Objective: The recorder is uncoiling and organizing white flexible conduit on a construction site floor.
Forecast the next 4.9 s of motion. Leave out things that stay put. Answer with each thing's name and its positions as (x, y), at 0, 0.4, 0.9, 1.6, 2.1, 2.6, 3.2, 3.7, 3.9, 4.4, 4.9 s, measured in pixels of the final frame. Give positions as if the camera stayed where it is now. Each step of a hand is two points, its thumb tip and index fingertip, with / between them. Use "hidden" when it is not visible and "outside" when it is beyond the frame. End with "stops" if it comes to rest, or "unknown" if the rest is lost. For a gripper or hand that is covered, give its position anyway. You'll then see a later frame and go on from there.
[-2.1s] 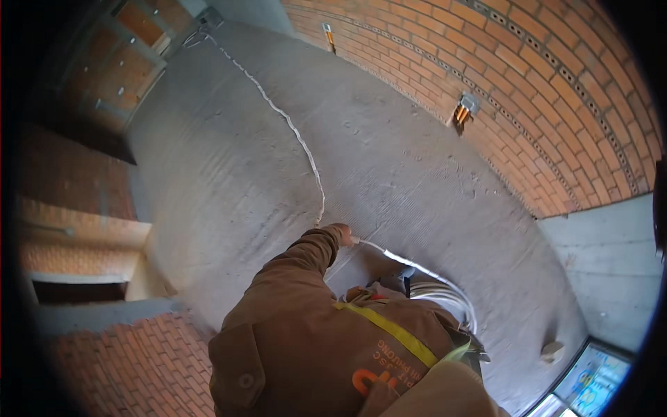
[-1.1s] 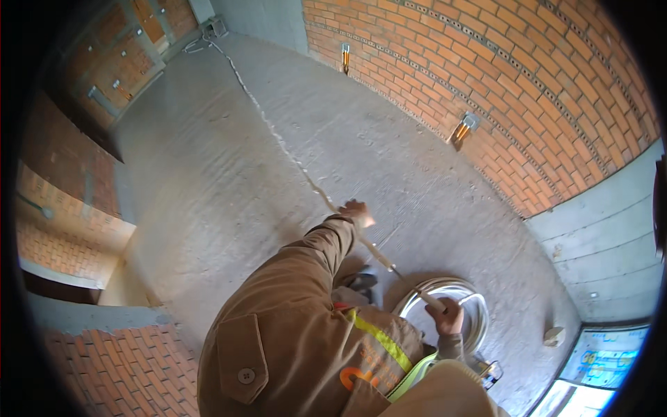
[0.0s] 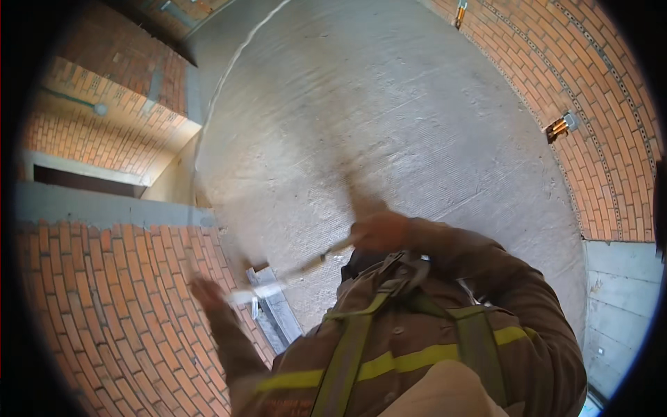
white corrugated conduit threaded on grey cable: (281, 284) (334, 326) (297, 305) (382, 233) (454, 229) (603, 246) (599, 268) (603, 281) (606, 295) (615, 280) (618, 263)
left hand: (196, 285)/(205, 279) (289, 345)/(295, 343) (274, 279)/(283, 274) (350, 247)/(352, 240) (442, 241)/(440, 197) unknown
right hand: (360, 245)/(357, 237) (337, 313)/(338, 306) (330, 296)/(330, 283) (390, 240)/(406, 220) (456, 250)/(460, 247) (553, 304)/(558, 302) (540, 388)/(540, 390) (550, 374)/(544, 379) (558, 366)/(553, 369) (569, 321)/(569, 321) (578, 260)/(584, 262)

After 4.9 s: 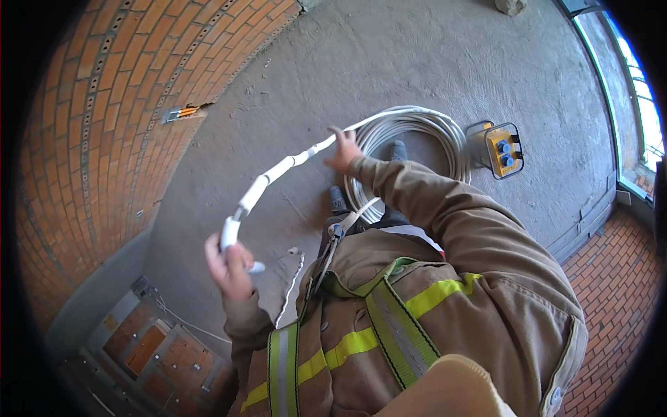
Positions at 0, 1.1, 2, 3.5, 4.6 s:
white corrugated conduit threaded on grey cable: (273, 173) (255, 213) (237, 298) (244, 310) (223, 307)
left hand: (232, 244)/(227, 232) (259, 243)/(260, 244) (212, 335)/(212, 325) (256, 319)/(259, 313) (216, 344)/(215, 345)
right hand: (327, 160)/(331, 127) (244, 159)/(247, 151) (279, 269)/(279, 260) (234, 317)/(232, 315) (255, 287)/(255, 284)

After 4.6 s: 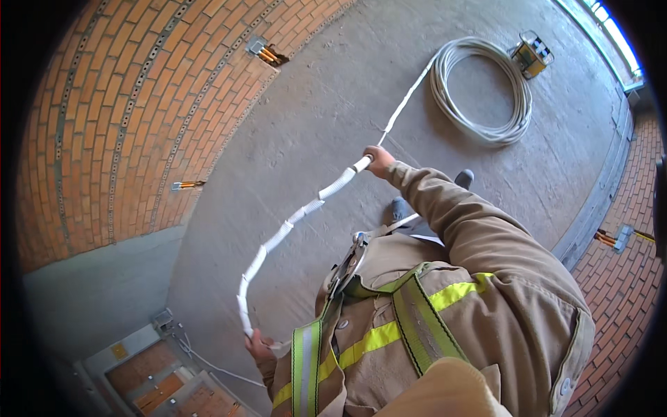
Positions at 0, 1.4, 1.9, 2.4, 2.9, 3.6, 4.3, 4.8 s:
white corrugated conduit threaded on grey cable: (292, 221) (532, 115) (549, 74) (593, 98) (595, 98) (570, 119) (571, 123) (562, 115)
left hand: (257, 336)/(256, 338) (535, 87)/(532, 74) (537, 49)/(533, 45) (597, 94)/(590, 89) (598, 104)/(594, 97) (529, 161)/(522, 145) (501, 173)/(497, 171) (544, 132)/(535, 132)
right hand: (359, 166)/(361, 160) (569, 152)/(571, 149) (578, 124)/(581, 122) (600, 115)/(597, 108) (600, 106)/(596, 93) (610, 107)/(609, 104) (618, 107)/(616, 105) (588, 111)/(587, 107)

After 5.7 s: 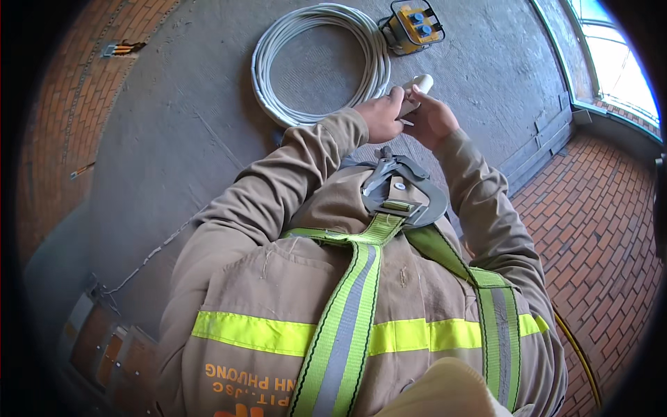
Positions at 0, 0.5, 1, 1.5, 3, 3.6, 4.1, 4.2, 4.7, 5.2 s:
white corrugated conduit threaded on grey cable: (411, 96) (385, 112) (393, 126) (376, 151) (253, 295) (303, 203) (329, 159) (325, 162) (295, 152) (292, 128)
left hand: (404, 125)/(400, 96) (278, 181)/(278, 171) (287, 174)/(278, 156) (244, 169)/(239, 172) (162, 226)/(164, 231) (189, 214)/(186, 221) (226, 238)/(220, 243) (231, 239)/(224, 243) (239, 204)/(232, 207) (220, 174)/(212, 170)
right hand: (421, 84)/(398, 94) (472, 72)/(466, 79) (531, 86)/(521, 88) (546, 135)/(533, 127) (408, 353)/(410, 330) (497, 151)/(487, 148) (466, 44)/(463, 48) (456, 41)/(450, 43) (429, 34)/(426, 32) (482, 56)/(479, 60)

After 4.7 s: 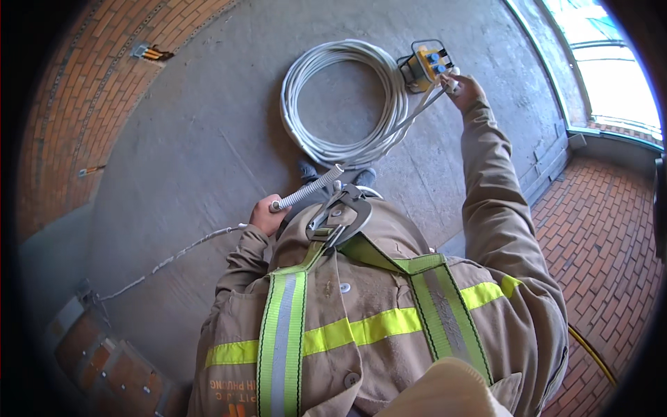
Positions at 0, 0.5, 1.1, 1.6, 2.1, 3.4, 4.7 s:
white corrugated conduit threaded on grey cable: (349, 162) (346, 142) (369, 108) (383, 54) (377, 43) (379, 18) outside
left hand: (288, 206)/(280, 209) (265, 178)/(257, 174) (258, 162)/(258, 166) (297, 85)/(294, 93) (282, 75)/(287, 82) (323, 31)/(315, 49) outside/(313, 11)
right hand: (456, 76)/(452, 74) (493, 94)/(492, 97) (508, 82)/(504, 83) (488, 58)/(485, 60) (446, 38)/(445, 40) (436, 8)/(436, 11) outside

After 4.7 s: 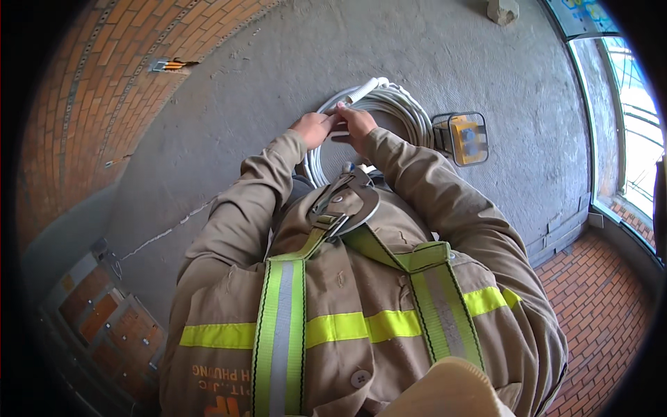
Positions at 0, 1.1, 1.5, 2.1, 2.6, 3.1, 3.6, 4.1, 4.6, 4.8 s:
white corrugated conduit threaded on grey cable: (352, 99) (275, 106) (256, 122) (203, 142) (166, 146) (158, 181) (180, 210) (196, 216) (195, 245) (201, 257)
left hand: (337, 118)/(334, 123) (218, 177)/(217, 172) (188, 197)/(183, 199) (127, 200)/(127, 200) (141, 178)/(140, 178) (155, 199)/(158, 179) (176, 238)/(179, 216) (188, 259)/(188, 253) (164, 272)/(160, 268) (172, 274)/(169, 269)
right hand: (337, 104)/(327, 117) (380, 10)/(371, 18) (368, 36)/(361, 40) (292, 90)/(291, 97) (214, 108)/(220, 100) (161, 183)/(157, 167) (187, 221)/(190, 211) (203, 221)/(203, 213) (246, 228)/(248, 219) (245, 249)/(246, 236)

